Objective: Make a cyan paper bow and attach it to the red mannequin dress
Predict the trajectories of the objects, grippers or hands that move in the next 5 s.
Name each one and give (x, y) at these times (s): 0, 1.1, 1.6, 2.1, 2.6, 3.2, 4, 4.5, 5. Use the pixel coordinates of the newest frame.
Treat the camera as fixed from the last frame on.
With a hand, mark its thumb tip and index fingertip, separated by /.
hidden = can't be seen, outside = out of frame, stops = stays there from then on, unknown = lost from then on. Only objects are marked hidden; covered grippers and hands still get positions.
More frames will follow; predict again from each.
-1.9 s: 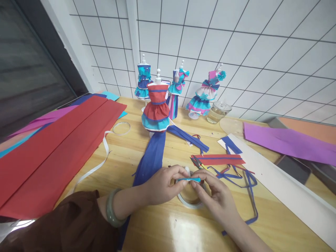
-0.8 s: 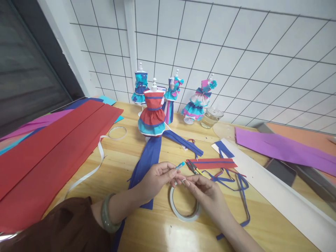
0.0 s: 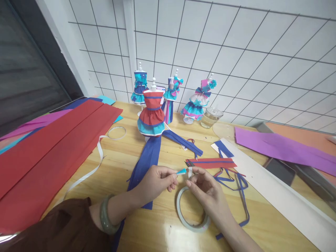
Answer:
cyan fringed paper tassel: (181, 172) (183, 189) (174, 192) (175, 200) (173, 197) (174, 196) hidden hidden hidden
white double-sided tape roll: (193, 209) (186, 200) stops
small piece of white tape: hidden (186, 174) (188, 173) (181, 181) (178, 180) (178, 177) (183, 184) stops
left hand: (178, 177)/(179, 186) (180, 187)/(183, 169) (179, 181)/(179, 174) (180, 183)/(180, 188) (175, 182)/(177, 186) (174, 181)/(177, 187) (175, 195)/(182, 187) (175, 194)/(181, 186) (176, 193)/(182, 184)
right hand: (188, 182)/(190, 171) (185, 190)/(185, 173) (190, 184)/(189, 173) (185, 187)/(177, 183) (189, 181)/(182, 169) (187, 186)/(185, 186) (183, 186)/(180, 191) (183, 186)/(181, 193) (184, 186)/(182, 194)

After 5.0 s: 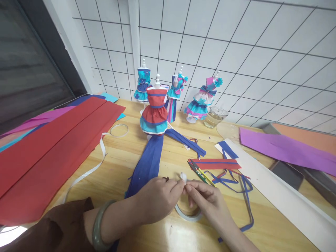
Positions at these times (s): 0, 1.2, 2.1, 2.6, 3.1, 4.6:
left hand: (178, 194)/(184, 184) (179, 186)/(183, 192) (177, 186)/(175, 197) (179, 190)/(181, 193) (179, 190)/(181, 192) (179, 191)/(182, 190)

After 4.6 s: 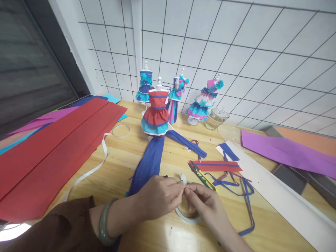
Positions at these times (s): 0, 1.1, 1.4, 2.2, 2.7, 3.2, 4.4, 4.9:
cyan fringed paper tassel: hidden (176, 207) (175, 206) (171, 194) (172, 199) (172, 198) (174, 208) (175, 213)
small piece of white tape: (185, 186) (186, 188) (186, 188) (183, 184) (182, 180) (180, 181) (184, 183) (183, 188)
left hand: (180, 192)/(182, 191) (180, 188)/(180, 199) (181, 189)/(180, 200) (179, 178)/(177, 190) (182, 184)/(183, 189) (181, 183)/(180, 191) (182, 190)/(181, 200) (180, 195)/(182, 201)
right hand: (186, 189)/(184, 199) (188, 190)/(186, 200) (188, 189)/(185, 199) (187, 189)/(185, 188) (191, 193)/(180, 184) (192, 194)/(179, 183) (193, 189)/(191, 187) (191, 194)/(183, 192)

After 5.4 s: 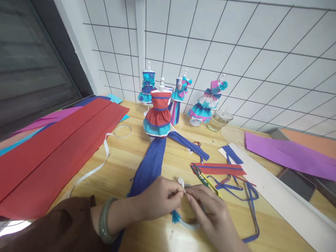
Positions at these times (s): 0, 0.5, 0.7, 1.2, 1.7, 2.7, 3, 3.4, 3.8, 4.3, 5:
left hand: (180, 196)/(180, 208) (178, 198)/(173, 206) (178, 199)/(174, 206) (179, 198)/(174, 207) (179, 198)/(177, 208) (181, 199)/(181, 209) (181, 199)/(180, 207) (180, 198)/(179, 208) (179, 199)/(181, 205) (181, 200)/(181, 207) (181, 197)/(182, 201)
right hand: (192, 199)/(183, 196) (191, 199)/(183, 199) (190, 199)/(184, 199) (190, 199)/(183, 201) (189, 199)/(183, 201) (191, 198)/(184, 203) (190, 199)/(183, 201) (190, 199)/(183, 203) (190, 200)/(182, 201) (190, 196)/(184, 203) (189, 197)/(181, 197)

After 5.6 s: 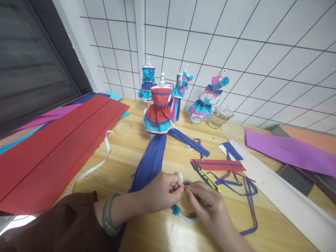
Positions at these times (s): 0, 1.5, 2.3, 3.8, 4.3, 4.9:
left hand: (180, 192)/(181, 196) (182, 192)/(183, 195) (183, 190)/(184, 194) (184, 191)/(184, 192) (186, 191)/(185, 193) (189, 187)/(185, 177)
right hand: (189, 193)/(182, 193) (189, 191)/(184, 194) (189, 192)/(183, 192) (190, 185)/(187, 194) (192, 185)/(192, 189) (193, 189)/(190, 192)

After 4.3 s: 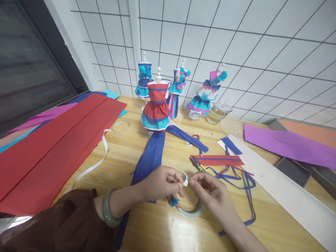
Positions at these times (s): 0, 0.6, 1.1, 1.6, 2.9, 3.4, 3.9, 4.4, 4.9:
cyan fringed paper tassel: (174, 202) (175, 200) (173, 205) (171, 194) (170, 195) (171, 194) (171, 206) (172, 203) (169, 196)
white double-sided tape roll: (190, 197) (190, 197) (190, 197) (190, 197) (196, 212) (194, 216) (198, 225) (199, 224) (202, 226)
left hand: (185, 187)/(184, 189) (189, 183)/(184, 173) (187, 193)/(188, 184) (185, 187)/(185, 177) (182, 170)/(184, 172) (181, 173)/(179, 178) (186, 183)/(183, 188) (182, 181)/(179, 186) (182, 172)/(181, 173)
right hand: (192, 181)/(191, 185) (192, 185)/(189, 187) (196, 183)/(189, 182) (194, 179)/(189, 163) (191, 182)/(186, 182) (193, 186)/(190, 202) (183, 192)/(184, 191) (187, 192)/(179, 189) (189, 190)/(183, 191)

